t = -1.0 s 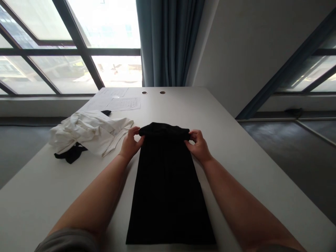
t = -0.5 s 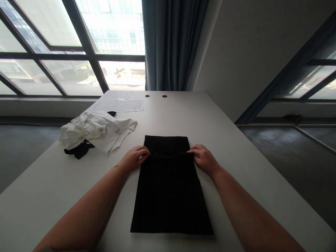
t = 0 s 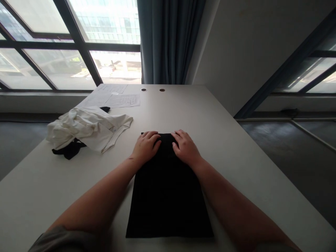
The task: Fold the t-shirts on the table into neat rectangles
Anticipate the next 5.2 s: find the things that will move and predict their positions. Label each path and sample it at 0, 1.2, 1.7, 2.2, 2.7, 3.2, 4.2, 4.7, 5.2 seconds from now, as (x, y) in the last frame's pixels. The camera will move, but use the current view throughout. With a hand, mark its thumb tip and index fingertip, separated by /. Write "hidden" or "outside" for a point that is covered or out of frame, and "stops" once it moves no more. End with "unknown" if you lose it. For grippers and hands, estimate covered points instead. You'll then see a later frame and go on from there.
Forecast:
black t-shirt: (168, 182) (166, 183) (167, 187) (166, 186) (165, 190) stops
left hand: (159, 142)/(160, 138) (143, 154)/(143, 144) (143, 168)/(144, 154) (156, 183)/(159, 169) stops
right hand: (175, 143)/(172, 134) (184, 154)/(185, 143) (186, 164)/(187, 151) (172, 184)/(170, 167) stops

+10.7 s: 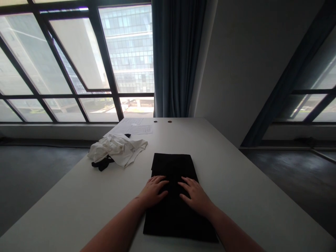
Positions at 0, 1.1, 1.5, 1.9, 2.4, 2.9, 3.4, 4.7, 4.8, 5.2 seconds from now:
black t-shirt: (175, 195) (175, 195) (174, 193) (175, 194) (176, 193) (176, 189) (175, 189) (172, 184) (172, 184) (175, 183)
left hand: (167, 194)/(170, 183) (182, 248)/(189, 220) (157, 234)/(177, 226) (142, 227)/(158, 219) (143, 222)/(157, 210) (146, 213)/(156, 205) (148, 211)/(156, 204) (151, 169)/(150, 171) (152, 169)/(149, 170) (162, 176)/(160, 168)
right hand: (182, 196)/(178, 184) (185, 196)/(179, 190) outside/(184, 227) (212, 229)/(195, 216) (205, 222)/(195, 208) (209, 219)/(198, 208) (208, 218)/(198, 209) (191, 173)/(191, 175) (191, 174)/(192, 175) (193, 173)/(194, 174)

